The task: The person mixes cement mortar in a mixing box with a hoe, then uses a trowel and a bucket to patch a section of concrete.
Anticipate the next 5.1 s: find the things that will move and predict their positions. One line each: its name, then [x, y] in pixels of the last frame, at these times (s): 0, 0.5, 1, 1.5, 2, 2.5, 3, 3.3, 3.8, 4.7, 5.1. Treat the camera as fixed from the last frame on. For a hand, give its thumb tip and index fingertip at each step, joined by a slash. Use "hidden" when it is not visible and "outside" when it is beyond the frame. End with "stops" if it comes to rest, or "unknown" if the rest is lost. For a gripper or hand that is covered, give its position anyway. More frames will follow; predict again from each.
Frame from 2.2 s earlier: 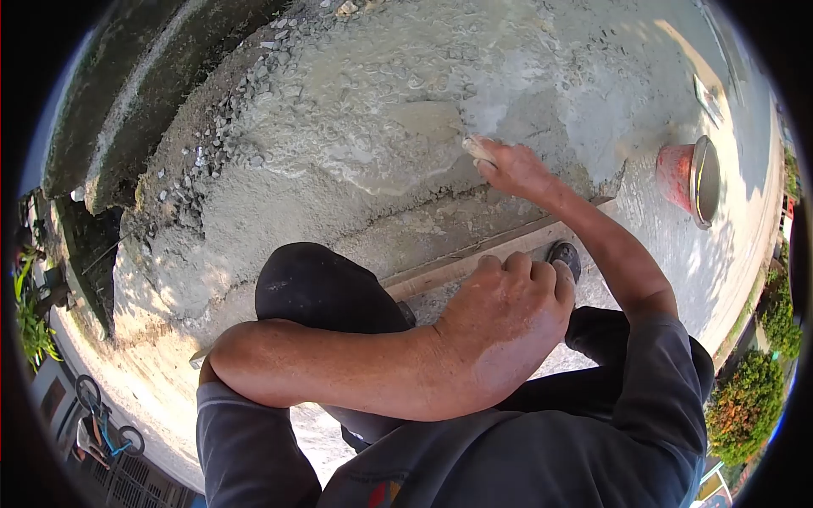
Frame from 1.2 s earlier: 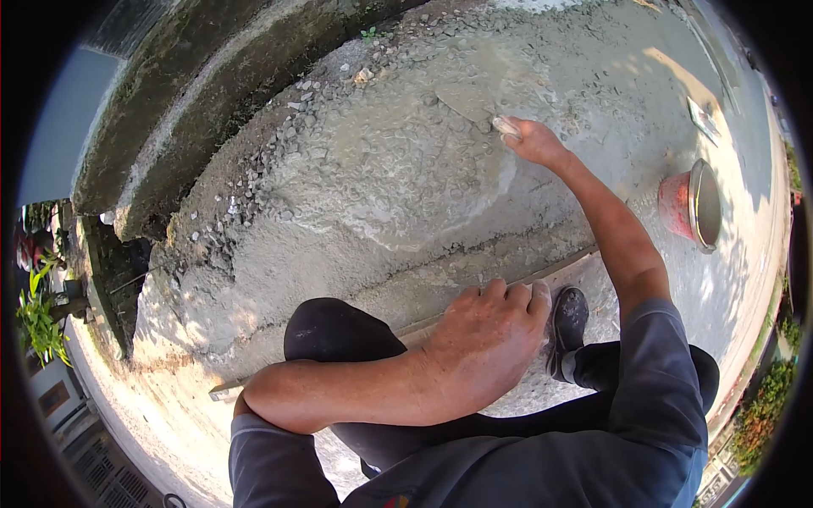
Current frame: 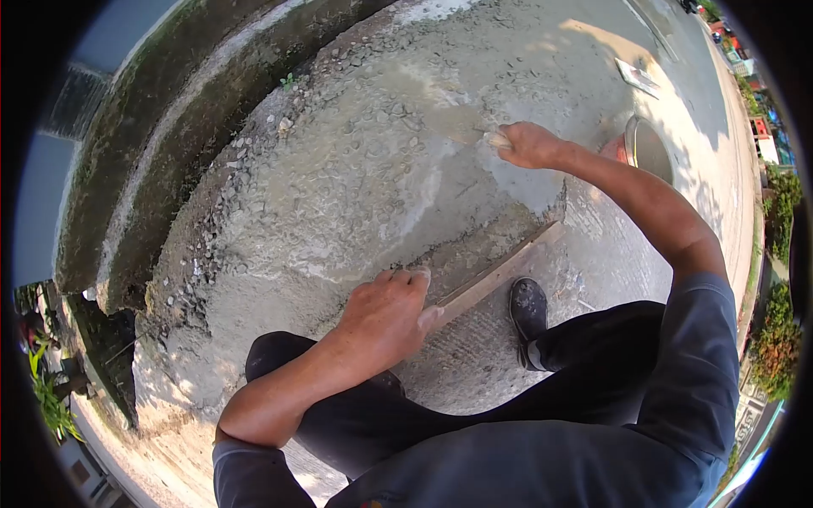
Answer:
pointed trowel with wooden handle: [475, 131] [567, 145] [666, 180] [676, 247] [586, 201] stops
cement-coated bucket with yellow handle: [642, 152] [642, 152] [642, 152] [643, 164] [679, 125] [779, 196] [770, 333] [780, 253] [758, 148] [754, 112] [746, 104]
left hand: [434, 315]/[419, 276] [483, 361]/[455, 339] [647, 233]/[620, 228] [647, 159]/[638, 164] [731, 129]/[728, 135] unknown
right hand: [503, 150]/[506, 139] [609, 177]/[611, 170] [689, 194]/[688, 201] [707, 248]/[701, 250] [670, 240]/[660, 226] [741, 386]/[739, 393] [752, 327]/[749, 336] [771, 278]/[769, 284] [778, 222]/[774, 225] [768, 141]/[766, 142] [761, 139]/[759, 142]

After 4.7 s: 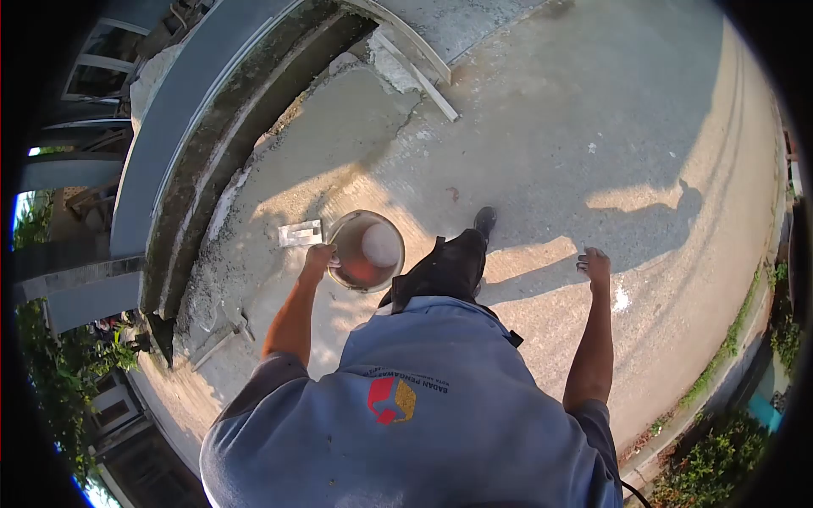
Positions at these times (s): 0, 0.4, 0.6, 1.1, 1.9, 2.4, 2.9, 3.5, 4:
cement-coated bucket with yellow handle: [365, 251] [430, 193] [455, 123] [501, 15] outside outside hidden hidden outside
left hand: [335, 246]/[335, 253] [407, 193]/[408, 202] [426, 131]/[427, 140] [472, 34]/[473, 39] outside outside outside outside outside
right hand: [586, 251]/[582, 252] [617, 227]/[614, 234] [630, 212]/[626, 219] [618, 44]/[617, 48] outside outside outside outside outside

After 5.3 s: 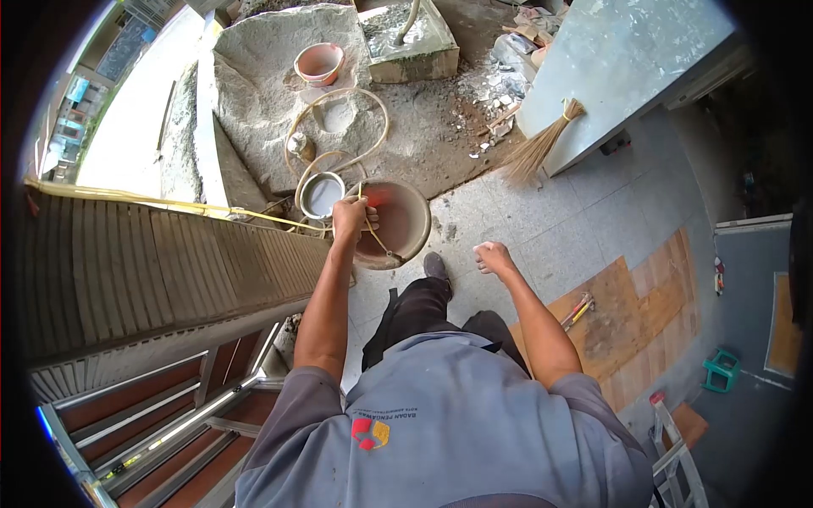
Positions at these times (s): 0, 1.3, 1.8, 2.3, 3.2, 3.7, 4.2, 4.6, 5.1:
cement-coated bucket with yellow handle: [386, 224] [432, 57] [434, 74] [438, 82] [424, 51] stops
hoe with long wooden handle: [410, 19] [410, 19] [410, 19] [410, 19] [422, 24] [403, 8] [389, 22] [411, 26] [387, 21]
left hand: [366, 199]/[370, 202] [410, 58]/[412, 59] [422, 86]/[419, 91] [420, 96]/[417, 103] outside [416, 3]/[413, 6] [405, 12]/[404, 14] [427, 19]/[423, 24] [395, 9]/[393, 11]
right hand: [477, 249]/[477, 253] [460, 65]/[469, 71] [456, 68]/[461, 73] [453, 73]/[455, 76] [402, 27]/[408, 31] outside [375, 12]/[378, 15] [397, 15]/[400, 18] [375, 13]/[377, 15]

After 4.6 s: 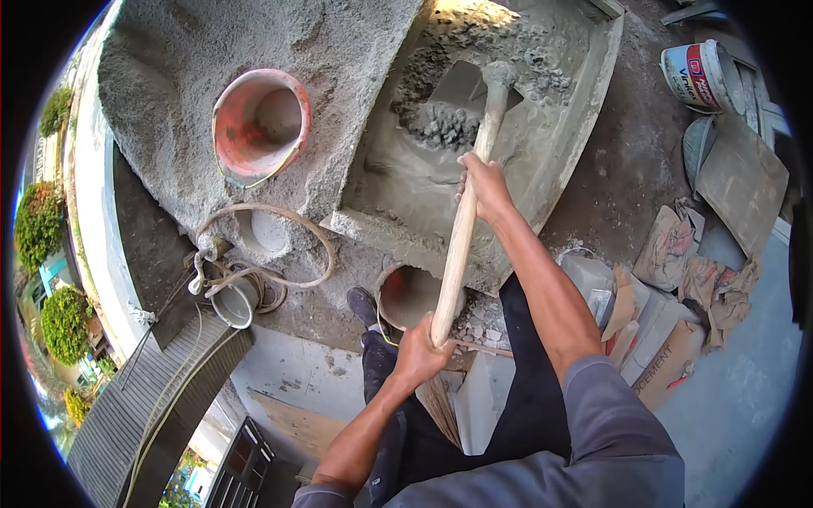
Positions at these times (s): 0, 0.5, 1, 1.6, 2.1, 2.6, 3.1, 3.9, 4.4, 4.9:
hoe with long wooden handle: [471, 193] [445, 108] [465, 224] [433, 82] [418, 170] [484, 223] [526, 110] [505, 219] [584, 109] [514, 165]
left hand: [450, 332]/[440, 315] [425, 221]/[420, 216] [441, 360]/[432, 344] [415, 190]/[409, 185] [414, 304]/[409, 294] [456, 386]/[449, 367] [514, 219]/[508, 206] [468, 365]/[464, 344] [565, 210]/[557, 202] [491, 296]/[487, 288]
right hand: [462, 153]/[465, 159] [443, 59]/[445, 65] [454, 179]/[455, 187] [437, 40]/[445, 46] [414, 127]/[416, 133] [473, 187]/[477, 193] [515, 62]/[517, 70] [496, 184]/[501, 188] [565, 65]/[564, 72] [503, 128]/[505, 136]

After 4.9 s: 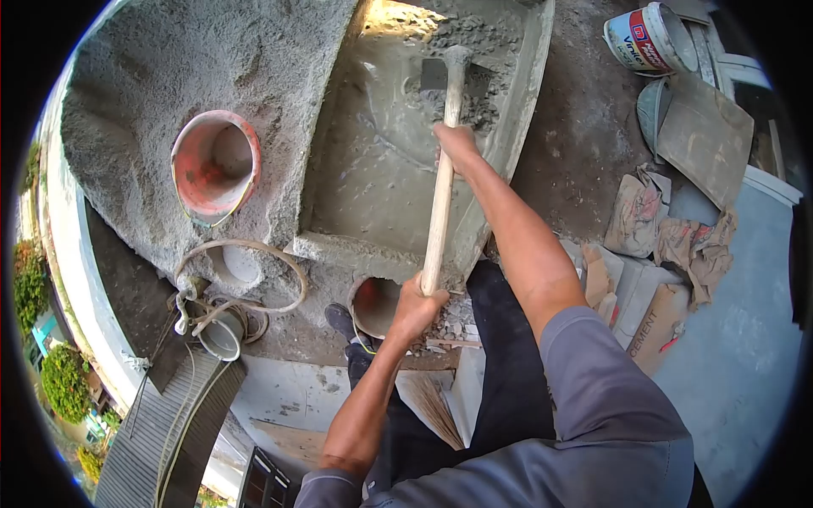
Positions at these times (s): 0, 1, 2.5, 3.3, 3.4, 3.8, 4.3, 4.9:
hoe with long wooden handle: [446, 168] [519, 88] [515, 73] [468, 176] [452, 210] [497, 139] [517, 90] [486, 159]
left hand: [445, 296]/[441, 289] [518, 190]/[513, 183] [510, 173]/[504, 167] [450, 311]/[444, 301] [434, 344]/[428, 331] [492, 284]/[483, 275] [524, 186]/[514, 183] [481, 285]/[474, 278]
right hand: [438, 131]/[441, 139] [505, 52]/[505, 57] [503, 36]/[505, 43] [458, 143]/[461, 150] [444, 176]/[446, 183] [483, 105]/[487, 110] [500, 55]/[501, 61] [473, 128]/[474, 131]

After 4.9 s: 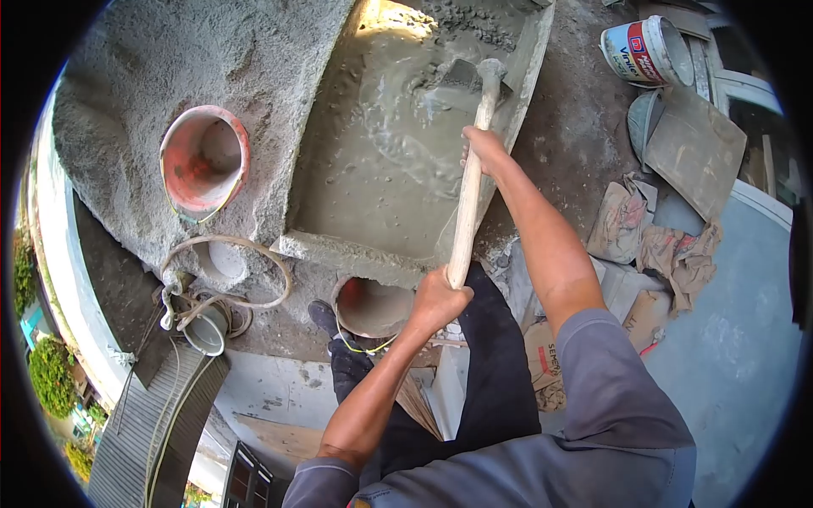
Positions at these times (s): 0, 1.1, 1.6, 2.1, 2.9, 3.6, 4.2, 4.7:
hoe with long wooden handle: [474, 168] [449, 71] [435, 158] [404, 233] [394, 104] [384, 248] [353, 78] [361, 161]
left hand: [463, 291]/[456, 284] [450, 172]/[444, 169] [436, 281]/[428, 271] [400, 382]/[394, 369] [403, 224]/[398, 223] [371, 384]/[366, 370] [330, 172]/[326, 169] [366, 295]/[360, 289]
right hand: [462, 135]/[463, 138] [441, 30]/[445, 36] [423, 122]/[426, 126] [390, 218]/[400, 219] [385, 74]/[389, 77] [373, 223]/[382, 225] [361, 36]/[366, 41] [349, 134]/[352, 140]

